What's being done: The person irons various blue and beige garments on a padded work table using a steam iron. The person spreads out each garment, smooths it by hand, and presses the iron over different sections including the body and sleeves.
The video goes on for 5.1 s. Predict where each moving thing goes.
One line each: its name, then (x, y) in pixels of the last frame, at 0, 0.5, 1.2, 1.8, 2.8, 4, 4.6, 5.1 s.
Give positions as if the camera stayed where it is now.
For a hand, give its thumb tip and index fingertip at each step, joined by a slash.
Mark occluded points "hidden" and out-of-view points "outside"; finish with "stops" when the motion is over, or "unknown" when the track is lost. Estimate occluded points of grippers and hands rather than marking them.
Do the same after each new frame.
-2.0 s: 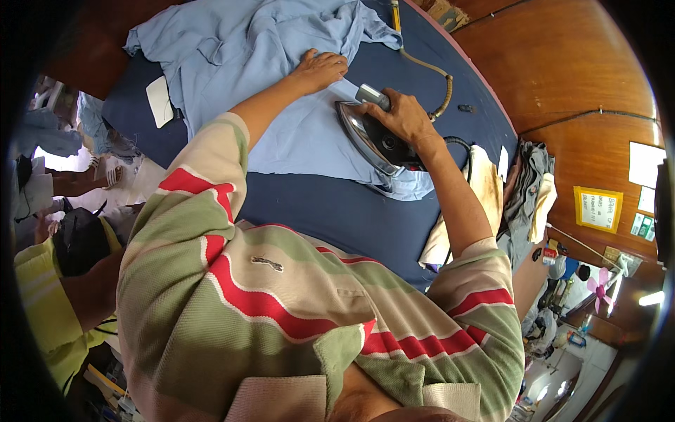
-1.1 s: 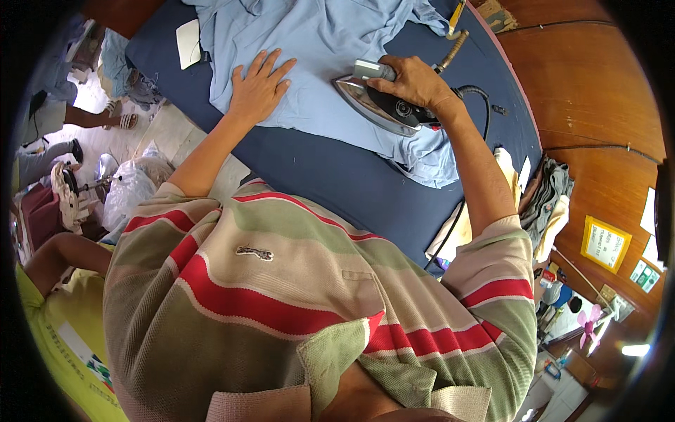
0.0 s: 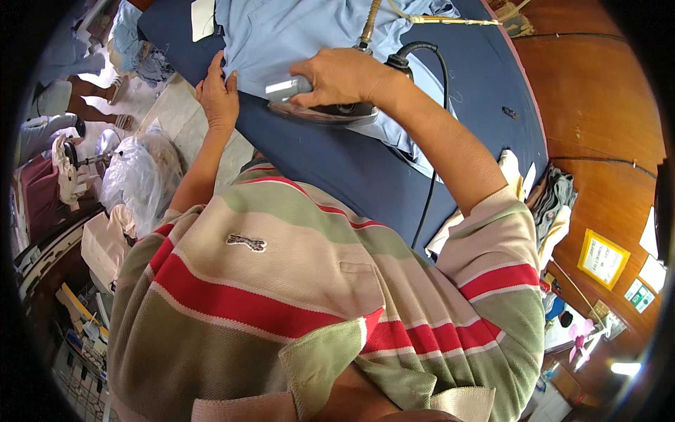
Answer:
steam iron: (322, 102) (388, 96) (385, 115) (356, 89) (433, 90) (424, 87) (395, 120) (497, 204)
light blue shirt with hang tag: (306, 32) (306, 32) (306, 32) (306, 32) (306, 32) (306, 32) (306, 32) (327, 32)
left hand: (235, 73)/(222, 52) (344, 140)/(355, 123) (267, 100)/(272, 90) (267, 98)/(268, 92) (338, 101)/(339, 70) (393, 35)/(394, 31) (277, 48)/(278, 43) (287, 75)/(295, 86)
right hand: (298, 100)/(306, 78) (372, 74)/(385, 61) (385, 112)/(389, 90) (344, 81)/(354, 62) (427, 59)/(441, 59) (428, 54)/(441, 60) (416, 128)/(420, 103) (517, 185)/(531, 182)

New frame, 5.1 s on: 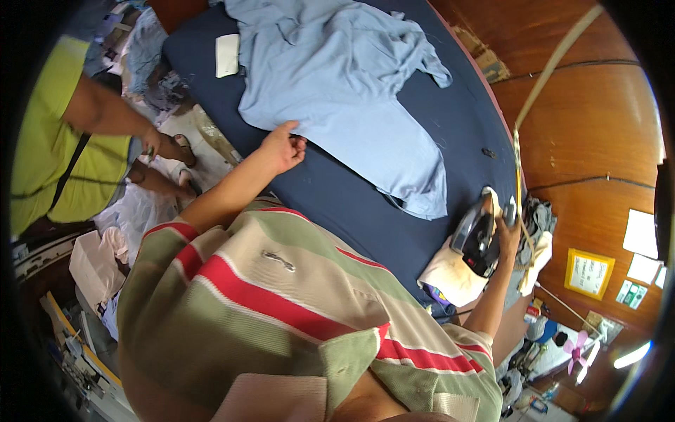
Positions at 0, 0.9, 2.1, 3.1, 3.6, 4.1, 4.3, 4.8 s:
light blue shirt with hang tag: (332, 84) (358, 104) (338, 81) (310, 100) (330, 81) (328, 115) (323, 150) (318, 159)
left hand: (298, 122)/(304, 132) (266, 155)/(278, 137) unknown
right hand: (499, 217)/(511, 213) (320, 42)/(316, 41) (641, 167)/(648, 163) (416, 161)/(415, 159) (411, 179)/(431, 182) (433, 238)/(443, 239) (385, 280)/(396, 280) (401, 287)/(406, 294)

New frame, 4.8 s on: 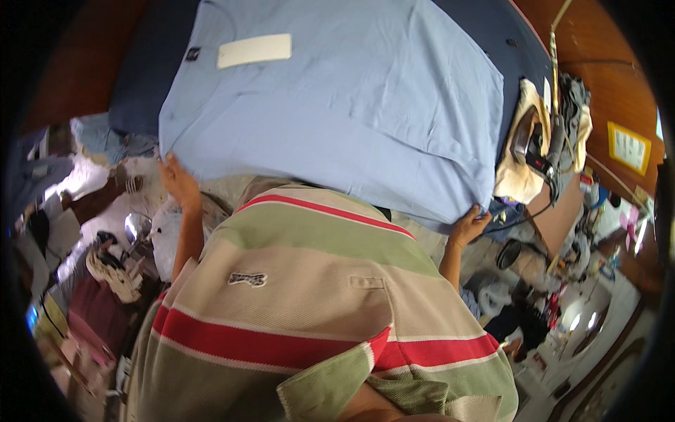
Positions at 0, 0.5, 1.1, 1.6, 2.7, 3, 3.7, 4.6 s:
steam iron: (534, 145) (534, 145) (534, 145) (534, 145) (528, 136) (446, 80) outside (217, 21)
light blue shirt with hang tag: (337, 105) (335, 102) (339, 88) (359, 101) (335, 87) stops
left hand: (170, 155)/(168, 154) (244, 81)/(246, 55) outside outside outside outside (214, 2)/(210, 0) (173, 104)/(168, 105)
right hand: (472, 203)/(478, 206) (484, 119)/(488, 110) (492, 80)/(496, 81) (496, 72)/(502, 75) (541, 126)/(547, 123) (453, 66)/(460, 44) outside (196, 17)/outside

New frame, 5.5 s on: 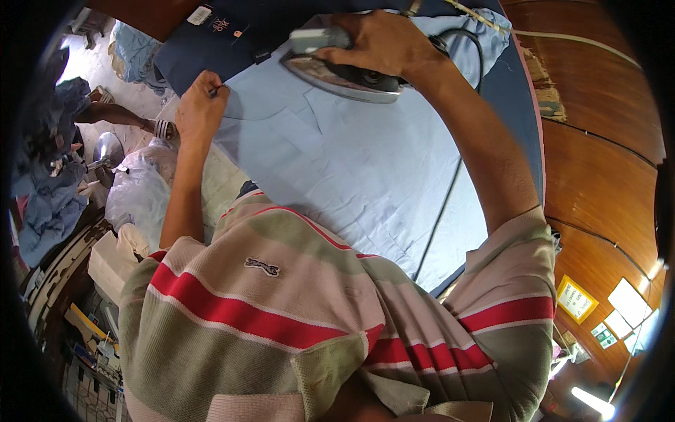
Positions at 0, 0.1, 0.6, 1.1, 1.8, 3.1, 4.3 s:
steam iron: (343, 70) (360, 73) (377, 69) (361, 48) (337, 41) (374, 43) (388, 156)
left hand: (223, 86)/(216, 83) (223, 86)/(216, 83) (222, 87)/(214, 84) (224, 90)/(215, 86) (218, 94)/(214, 90) (257, 53)/(250, 43) (346, 57)/(353, 36)
right hand: (321, 59)/(330, 29) (344, 65)/(356, 36) (366, 37)/(390, 30) (343, 27)/outside (322, 35)/(330, 6) (355, 1)/(382, 4) (373, 163)/(384, 133)

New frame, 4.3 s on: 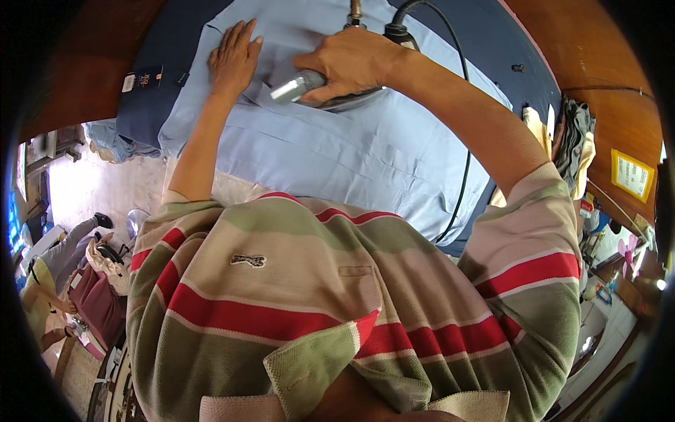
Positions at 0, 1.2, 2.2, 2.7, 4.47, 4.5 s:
steam iron: (329, 90) (448, 153) (411, 38) (472, 119) (476, 168) (476, 166)
left hand: (254, 37)/(251, 19) (231, 54)/(226, 30) outside (375, 24)/(391, 8) (364, 14)/(378, 0) (364, 14)/(378, 0)
right hand: (307, 102)/(309, 72) (454, 168)/(453, 141) (394, 12)/(410, 11) (477, 99)/(488, 105) (479, 172)/(490, 165) (483, 164)/(494, 161)

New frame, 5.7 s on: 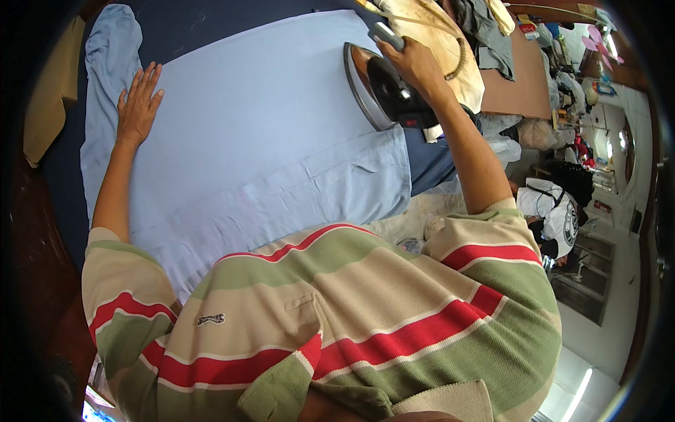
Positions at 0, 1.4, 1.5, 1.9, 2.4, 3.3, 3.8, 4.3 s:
steam iron: (382, 87) (342, 32) (340, 30) (371, 25) (447, 46) (459, 40) stops
light blue shirt with hang tag: (258, 142) (258, 142) (258, 142) (258, 142) (258, 142) (258, 142) (244, 162) (209, 104)
left hand: (160, 90)/(159, 66) (158, 91)/(158, 67) (159, 92)/(158, 68) (154, 92)/(150, 68) (91, 126)/(77, 127) (96, 129)/(85, 125) (76, 116)/(67, 110) unknown
right hand: (378, 39)/(394, 41) (328, 7)/outside (325, 5)/outside outside (447, 18)/(458, 6) outside outside/(354, 0) outside

